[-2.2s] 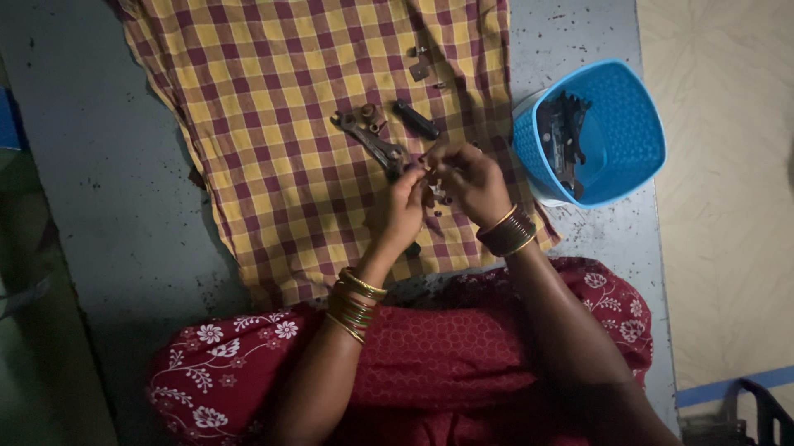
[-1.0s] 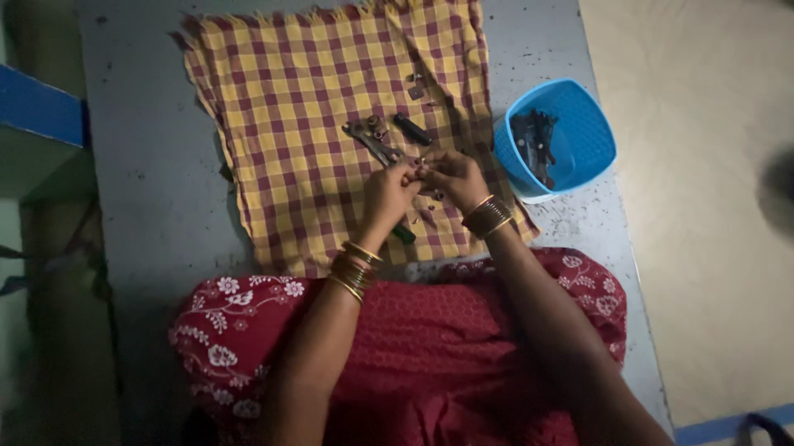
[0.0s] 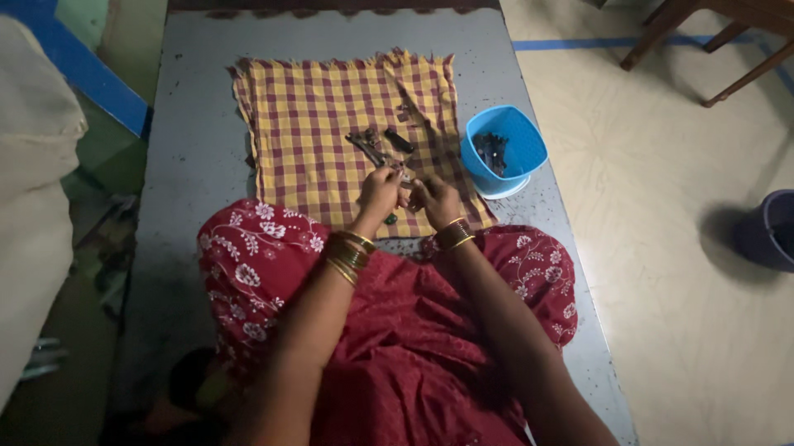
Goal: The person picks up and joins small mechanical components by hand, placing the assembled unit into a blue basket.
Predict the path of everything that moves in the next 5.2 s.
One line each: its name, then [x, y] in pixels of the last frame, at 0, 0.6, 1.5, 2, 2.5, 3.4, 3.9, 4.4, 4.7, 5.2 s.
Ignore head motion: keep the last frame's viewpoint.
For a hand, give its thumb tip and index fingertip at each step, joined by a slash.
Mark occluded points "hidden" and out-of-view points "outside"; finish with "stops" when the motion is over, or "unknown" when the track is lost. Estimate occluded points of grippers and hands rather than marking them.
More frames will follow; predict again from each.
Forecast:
small metal screw: [407, 183] [404, 181] [394, 170] [395, 173] [400, 171] [400, 176] [400, 175] [404, 171] [398, 167] [407, 174]
left hand: [402, 171]/[405, 179] [403, 168]/[403, 193] [393, 168]/[398, 176] [393, 157]/[402, 170] [395, 170]/[394, 169] [399, 169]/[404, 174] [397, 166]/[399, 179] [401, 164]/[406, 161] [396, 163]/[403, 170] [407, 174]/[412, 188]
right hand: [417, 182]/[414, 184] [406, 188]/[404, 183] [403, 172]/[401, 171] [397, 177]/[398, 172] [415, 169]/[411, 164] [406, 180]/[405, 176] [405, 178]/[403, 174] [412, 173]/[411, 171] stops

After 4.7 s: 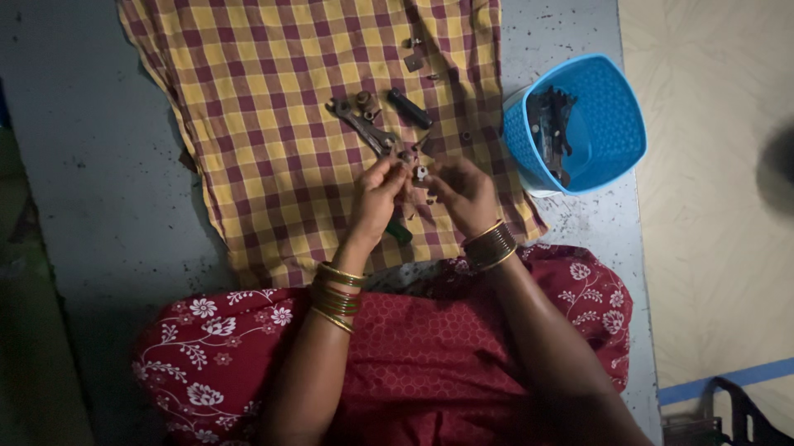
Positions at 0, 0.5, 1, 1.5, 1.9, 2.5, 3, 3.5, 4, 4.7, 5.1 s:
small metal screw: [408, 172] [421, 180] [421, 180] [420, 179] [422, 179] [424, 179] [426, 179] [421, 178] [415, 177] [420, 178] [420, 183]
left hand: [405, 167]/[414, 174] [420, 177]/[426, 192] [426, 192]/[433, 186] [414, 171]/[433, 184] [424, 192]/[431, 191] [406, 172]/[420, 187] [428, 183]/[434, 185] [428, 186]/[431, 187] [411, 172]/[427, 185] [415, 172]/[424, 172] [412, 176]/[425, 178]
right hand: [428, 180]/[430, 169] [430, 179]/[433, 173] [443, 178]/[432, 198] [426, 180]/[424, 164] [441, 175]/[438, 185] [421, 190]/[422, 172] [439, 172]/[439, 171] [438, 171]/[436, 196] [423, 182]/[426, 173] [431, 181]/[430, 174] [437, 186]/[429, 181]

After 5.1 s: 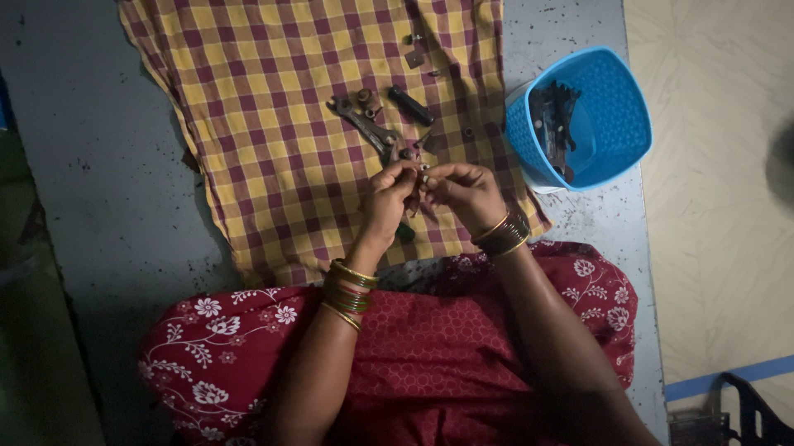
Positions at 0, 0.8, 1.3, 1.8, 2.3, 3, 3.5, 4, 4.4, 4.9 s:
small metal screw: [422, 178] [421, 178] [428, 176] [423, 171] [424, 170] [420, 170] [431, 176] [427, 173] [387, 159] [385, 158]
left hand: [413, 172]/[427, 173] [413, 167]/[432, 176] [421, 170]/[435, 182] [423, 174]/[439, 166] [425, 171]/[428, 169] [411, 164]/[421, 166] [432, 177]/[433, 165] [427, 176]/[431, 170] [389, 157]/[393, 157] [387, 158]/[392, 159]
right hand: [439, 182]/[431, 177] [437, 182]/[430, 178] [441, 172]/[436, 176] [434, 176]/[432, 166] [429, 180]/[428, 166] [437, 174]/[434, 164] [567, 120]/[570, 124] [611, 118]/[604, 111] [458, 164]/[459, 151] [428, 168]/[426, 158]

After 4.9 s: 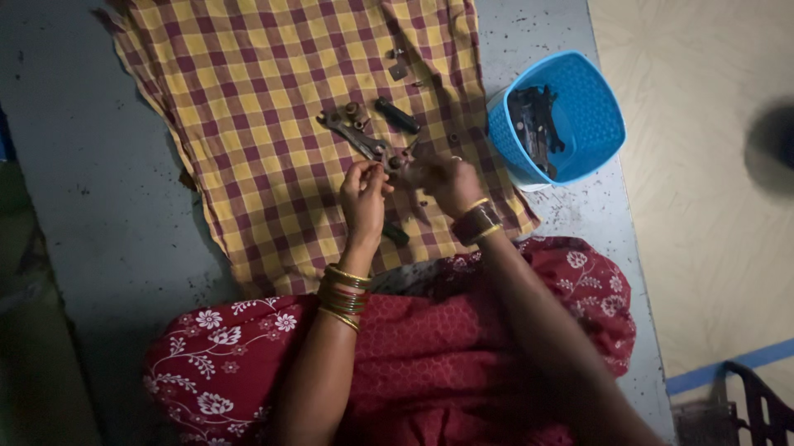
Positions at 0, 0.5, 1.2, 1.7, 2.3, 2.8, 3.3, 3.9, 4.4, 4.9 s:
small silver metal bracket with hole: [411, 177] [393, 176] [401, 166] [401, 180] [409, 187] [394, 182] [402, 180] [410, 190] [402, 178] [400, 180]
left hand: [379, 166]/[383, 167] [385, 169]/[393, 159] [387, 168]/[400, 158] [395, 180]/[399, 164] [401, 190]/[410, 171] [387, 189]/[392, 166] [397, 191]/[405, 175] [401, 189]/[412, 172] [396, 189]/[405, 166] [393, 178]/[399, 175]
right hand: [419, 173]/[417, 164] [407, 181]/[402, 169] [403, 185]/[404, 155] [407, 179]/[404, 163] [416, 165]/[414, 176] [397, 190]/[394, 163] [394, 198]/[401, 176] [412, 169]/[412, 180] [402, 194]/[399, 170] [408, 177]/[404, 162]

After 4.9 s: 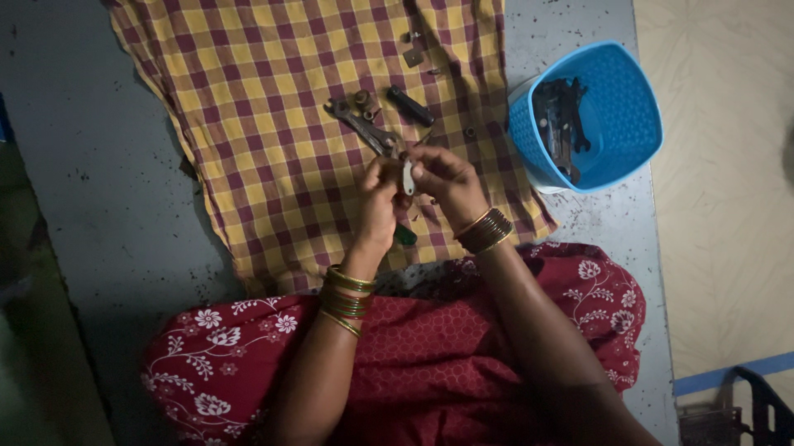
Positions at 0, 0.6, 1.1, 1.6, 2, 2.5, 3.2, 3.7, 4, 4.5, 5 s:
left hand: [400, 172]/[407, 170] [389, 159]/[396, 164] [395, 163]/[404, 164] [414, 181]/[422, 175] [411, 176]/[422, 172] [412, 176]/[425, 177] [394, 167]/[406, 171] [400, 170]/[420, 184] [403, 174]/[420, 191] [402, 173]/[416, 187] [390, 169]/[396, 169]
right hand: [417, 173]/[413, 155] [418, 167]/[414, 160] [425, 164]/[420, 162] [427, 157]/[425, 173] [432, 156]/[430, 159] [429, 157]/[429, 175] [417, 171]/[410, 145] [412, 171]/[429, 169] [418, 162]/[418, 162] [407, 170]/[420, 168] [406, 178]/[405, 172]

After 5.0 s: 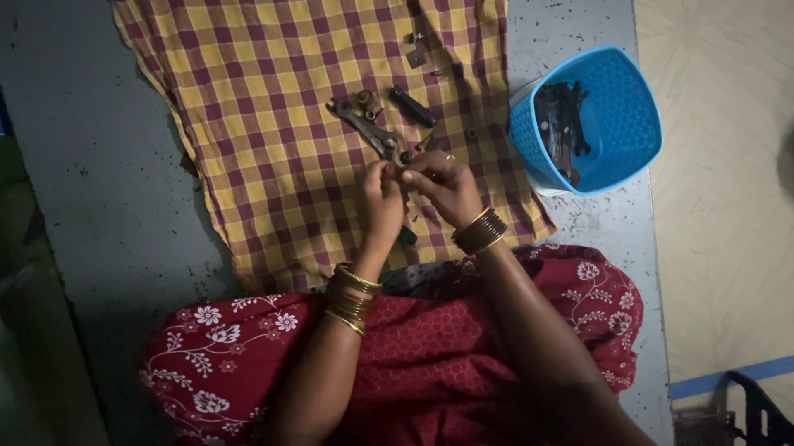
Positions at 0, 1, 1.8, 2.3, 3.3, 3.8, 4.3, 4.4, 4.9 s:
small silver metal bracket with hole: hidden [416, 178] [413, 182] [414, 182] [410, 168] [412, 163] [416, 164] [414, 167] [399, 163]
left hand: [392, 168]/[398, 168] [407, 166]/[417, 161] [405, 167]/[411, 174] [406, 168]/[412, 175] [403, 163]/[417, 167] [395, 166]/[409, 165] [406, 167]/[414, 164] [405, 168]/[413, 167] [381, 159]/[399, 165]
right hand: [408, 177]/[407, 172] [413, 187]/[427, 169] [415, 172]/[412, 170] [417, 165]/[416, 171] [420, 167]/[419, 155] [409, 175]/[414, 164] [418, 166]/[421, 170] [424, 160]/[423, 171] [408, 180]/[406, 161]

